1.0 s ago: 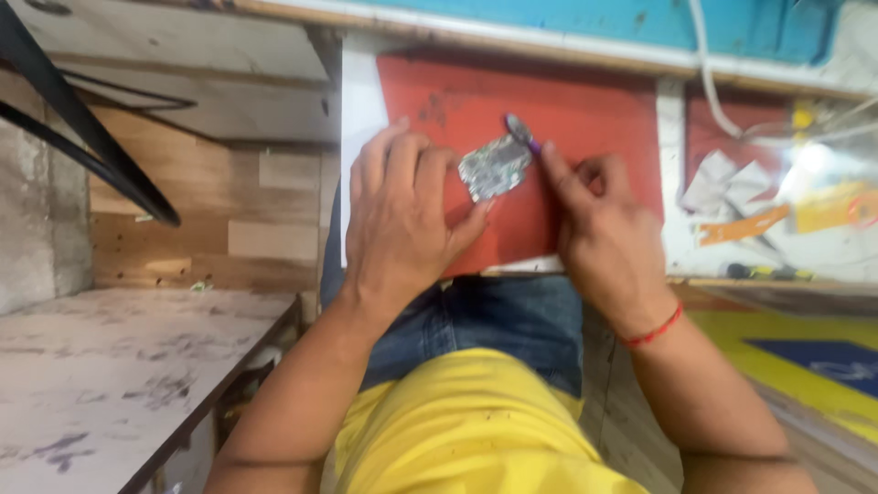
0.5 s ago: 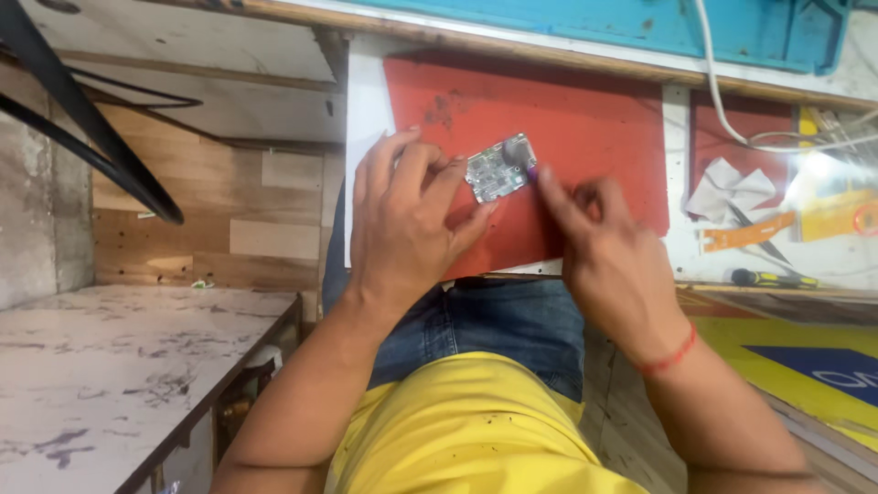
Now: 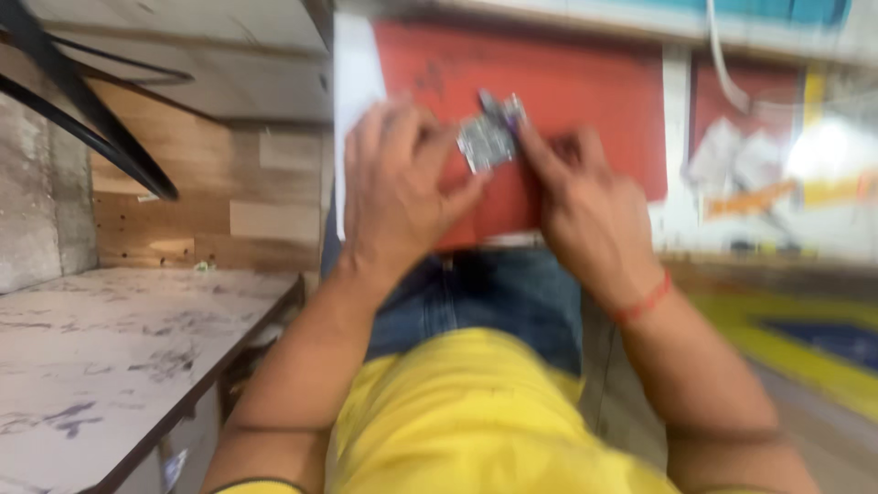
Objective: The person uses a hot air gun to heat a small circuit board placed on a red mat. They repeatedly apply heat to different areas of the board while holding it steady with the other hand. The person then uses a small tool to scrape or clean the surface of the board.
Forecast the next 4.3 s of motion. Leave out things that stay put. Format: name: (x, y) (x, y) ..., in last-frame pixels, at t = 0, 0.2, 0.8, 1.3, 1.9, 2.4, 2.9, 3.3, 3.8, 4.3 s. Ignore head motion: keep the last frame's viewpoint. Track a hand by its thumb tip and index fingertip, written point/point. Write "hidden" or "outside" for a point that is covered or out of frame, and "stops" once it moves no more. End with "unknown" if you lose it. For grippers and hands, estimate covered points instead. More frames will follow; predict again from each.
small purple-handled brush: (508, 119) (544, 135) (491, 154) (533, 125) (490, 147) (508, 133) (534, 107) (510, 133) (525, 92) (521, 114)
left hand: (483, 173)/(459, 125) (483, 173)/(461, 115) (481, 175)/(457, 132) (489, 170)/(465, 133) (484, 163)/(458, 114) (479, 157)/(459, 108) (480, 161)/(451, 108) (483, 149)/(455, 80) (480, 156)/(459, 97) (477, 162)/(457, 103)
right hand: (562, 176)/(519, 116) (589, 185)/(556, 122) (552, 200)/(513, 144) (576, 178)/(537, 118) (564, 177)/(515, 128) (564, 175)/(523, 120) (558, 185)/(536, 119) (560, 173)/(524, 116) (576, 162)/(527, 107) (578, 161)/(521, 121)

